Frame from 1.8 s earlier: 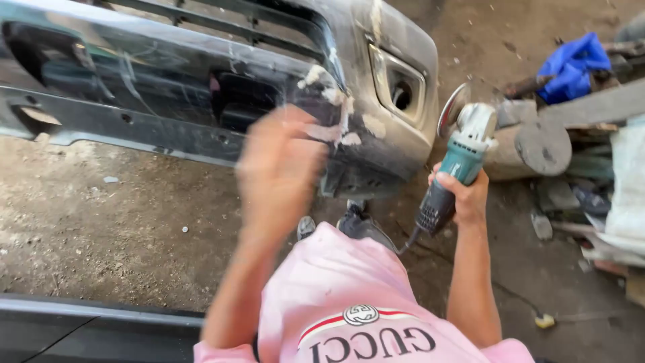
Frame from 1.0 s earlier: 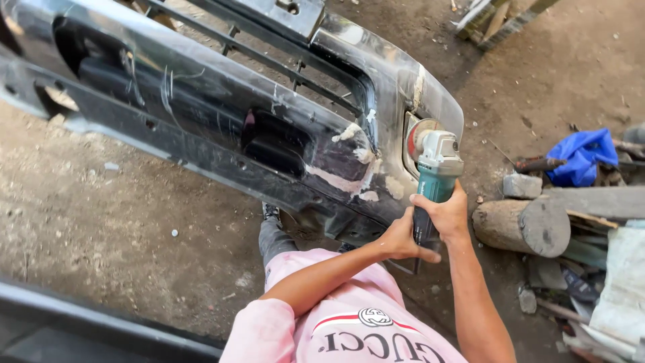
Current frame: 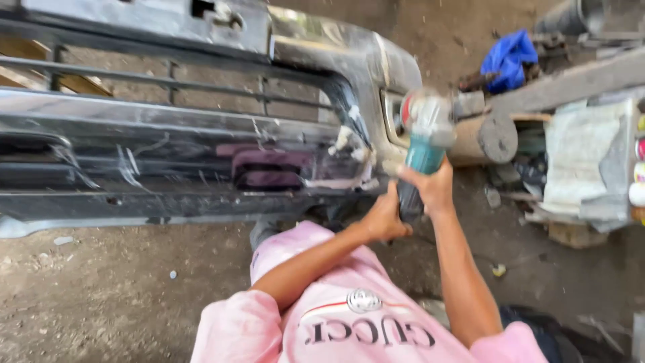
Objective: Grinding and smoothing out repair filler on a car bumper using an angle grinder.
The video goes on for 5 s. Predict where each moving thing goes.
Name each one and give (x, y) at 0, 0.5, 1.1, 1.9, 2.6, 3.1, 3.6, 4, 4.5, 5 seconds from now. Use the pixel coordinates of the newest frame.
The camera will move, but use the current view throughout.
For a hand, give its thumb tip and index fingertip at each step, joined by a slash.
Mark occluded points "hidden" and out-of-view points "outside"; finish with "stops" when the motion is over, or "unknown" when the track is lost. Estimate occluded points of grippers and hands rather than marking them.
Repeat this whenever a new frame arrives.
teal angle grinder: (424, 157) (429, 154) (411, 164) (413, 162) (419, 165) (419, 164) (417, 129) (413, 101) (412, 88) (409, 79)
left hand: (411, 224)/(397, 180) (423, 232)/(423, 197) (414, 172)/(406, 166) (414, 170)/(418, 168) (421, 169)/(419, 176) (420, 167)/(423, 171) (419, 130)/(447, 133) (412, 93)/(457, 82) (411, 82)/(460, 66) (408, 72)/(463, 58)
right hand: (403, 166)/(417, 148) (420, 166)/(412, 161) (403, 178)/(416, 156) (409, 179)/(420, 153) (415, 178)/(420, 158) (414, 181)/(422, 155) (418, 147)/(426, 116) (423, 117)/(423, 86) (433, 119)/(439, 94) (424, 101)/(431, 73)

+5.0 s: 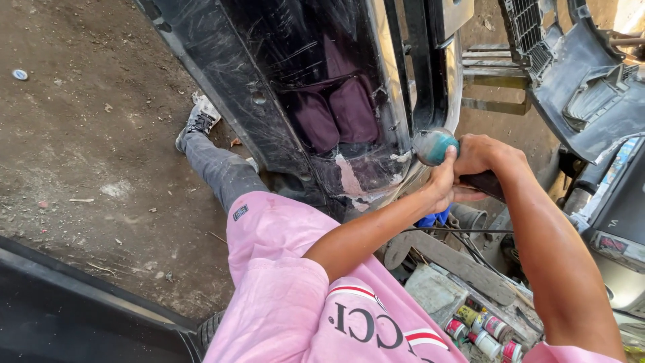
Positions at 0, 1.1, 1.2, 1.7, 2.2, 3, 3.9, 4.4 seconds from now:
teal angle grinder: (447, 150) (453, 143) (454, 143) (468, 138) (456, 143) (452, 142) (457, 154) (469, 162)
left hand: (450, 146)/(478, 168) (458, 135)/(486, 153) (457, 136)/(486, 154) (471, 132)/(501, 150) (457, 136)/(490, 155) (454, 138)/(489, 155) (459, 149)/(491, 166) (470, 161)/(498, 180)
right hand: (461, 172)/(469, 159) (503, 192)/(510, 178) (503, 192)/(510, 177) (503, 191)/(510, 176) (502, 190)/(510, 175) (461, 158)/(472, 140) (460, 170)/(471, 151) (469, 181)/(480, 162)

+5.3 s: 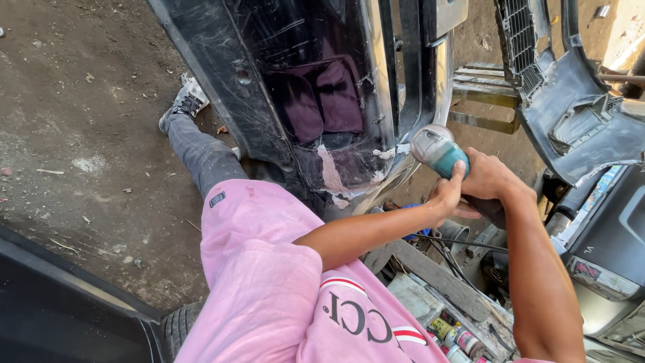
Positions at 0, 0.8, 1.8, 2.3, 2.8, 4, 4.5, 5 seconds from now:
teal angle grinder: (453, 163) (431, 152) (429, 169) (402, 182) (416, 213) (385, 230) (372, 207) (375, 208)
left hand: (461, 160)/(471, 183) (435, 146)/(454, 168) (433, 164)/(447, 184) (406, 183)/(414, 203) (427, 221)/(414, 245) (358, 272)/(349, 263) (348, 253)/(341, 248) (349, 250)/(341, 247)
right hand: (452, 176)/(464, 157) (431, 169)/(438, 160) (431, 183)/(437, 175) (408, 209)/(408, 191) (397, 223)/(406, 208) (380, 225)/(381, 222) (367, 206)/(368, 203) (370, 205)/(371, 201)

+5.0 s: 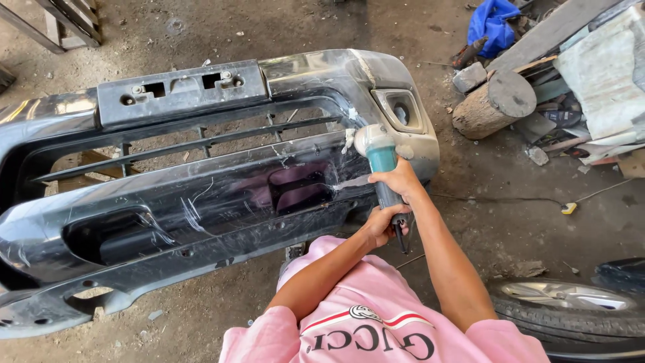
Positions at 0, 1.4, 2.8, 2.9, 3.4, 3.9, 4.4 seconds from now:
teal angle grinder: (383, 164) (387, 162) (385, 142) (387, 144) (384, 149) (384, 157) (383, 161)
left hand: (406, 209)/(403, 210) (414, 200)/(411, 194) (417, 174)/(416, 175) (419, 179)/(417, 178) (414, 184)/(412, 181) (415, 197)/(411, 191) (413, 200)/(407, 193)
right hand: (370, 179)/(377, 162) (375, 176)/(383, 163) (376, 160)/(385, 151) (379, 160)/(388, 154) (375, 164)/(383, 151) (375, 172)/(386, 160) (374, 176)/(385, 159)

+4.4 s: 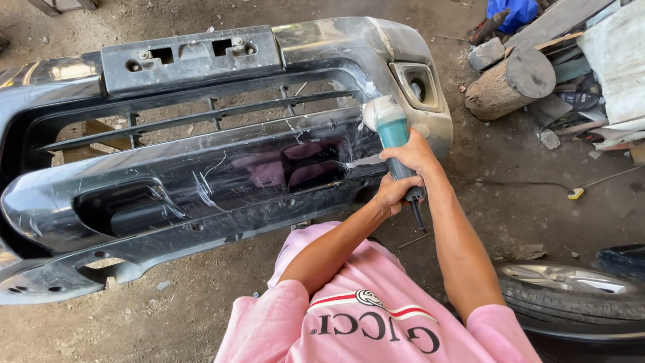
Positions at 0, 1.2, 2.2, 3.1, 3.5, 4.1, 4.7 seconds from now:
teal angle grinder: (395, 138) (394, 154) (380, 170) (389, 164) (391, 156) (385, 162) (396, 159)
left hand: (423, 181)/(417, 174) (413, 199)/(407, 186) (406, 213)/(399, 199) (414, 210)/(405, 195) (415, 199)/(406, 187) (412, 203)/(403, 188) (421, 200)/(413, 191)
right hand: (384, 154)/(397, 137) (379, 167)/(392, 148) (371, 184)/(384, 161) (377, 178)/(391, 155) (378, 171)/(388, 152) (376, 175)/(386, 153) (386, 174)/(394, 155)

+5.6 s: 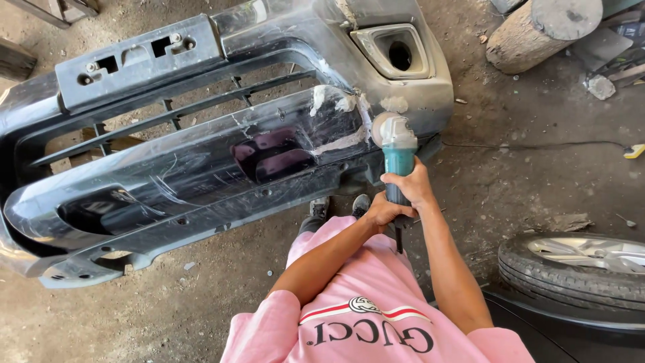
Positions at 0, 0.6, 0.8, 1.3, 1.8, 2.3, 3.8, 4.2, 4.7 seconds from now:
teal angle grinder: (399, 165) (380, 162) (379, 160) (393, 172) (398, 178) (409, 175) (372, 172) (366, 178) (372, 181)
left hand: (413, 214)/(410, 199) (397, 208)/(396, 194) (393, 208)/(391, 197) (401, 220)/(401, 209) (407, 227)/(408, 219) (419, 223)/(420, 215) (388, 218)/(385, 209) (382, 224)/(381, 213) (388, 231)/(386, 220)
right hand: (384, 176)/(395, 159) (372, 170)/(384, 151) (368, 172)/(379, 156) (378, 184)/(389, 168) (386, 191)/(395, 171) (401, 191)/(413, 170) (357, 184)/(364, 173) (351, 189)/(361, 177) (358, 193)/(366, 181)

